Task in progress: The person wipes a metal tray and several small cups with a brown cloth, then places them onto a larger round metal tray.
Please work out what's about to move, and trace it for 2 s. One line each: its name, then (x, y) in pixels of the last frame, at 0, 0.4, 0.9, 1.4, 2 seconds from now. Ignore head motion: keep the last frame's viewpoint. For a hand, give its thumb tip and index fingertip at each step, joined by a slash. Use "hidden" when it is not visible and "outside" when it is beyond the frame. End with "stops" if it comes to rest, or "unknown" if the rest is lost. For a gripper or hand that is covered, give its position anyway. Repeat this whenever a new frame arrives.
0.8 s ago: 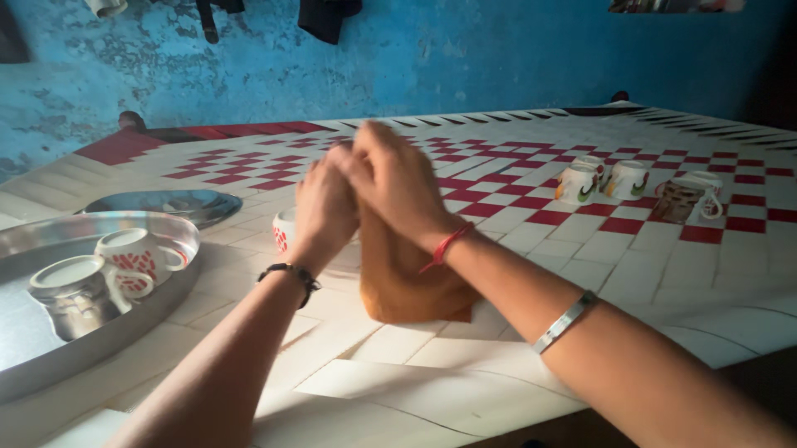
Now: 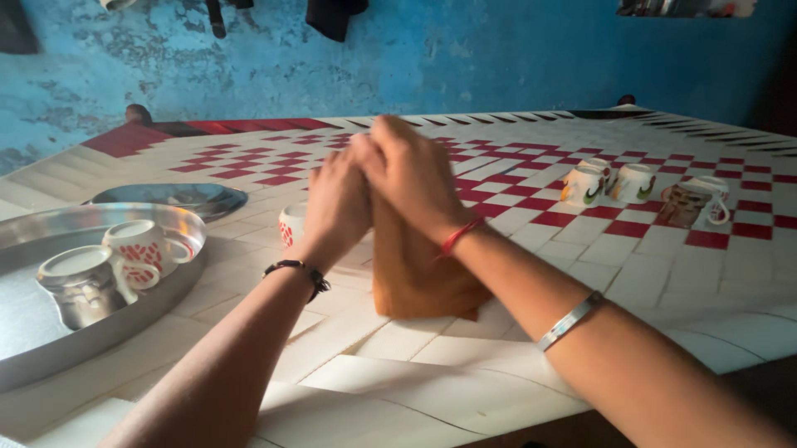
brown cloth: (421, 268) (419, 269) (460, 259) (434, 251) (434, 251)
brown patterned cup with white base: hidden (348, 148) (373, 180) (305, 145) (58, 182)
left hand: (375, 186)/(371, 152) (370, 174)/(352, 142) (398, 190)/(356, 148) (311, 149)/(282, 112) (62, 188)/(38, 148)
right hand: (358, 140)/(381, 146) (357, 149)/(376, 151) (437, 199)/(448, 192) (293, 139)/(302, 132) (38, 169)/(74, 170)

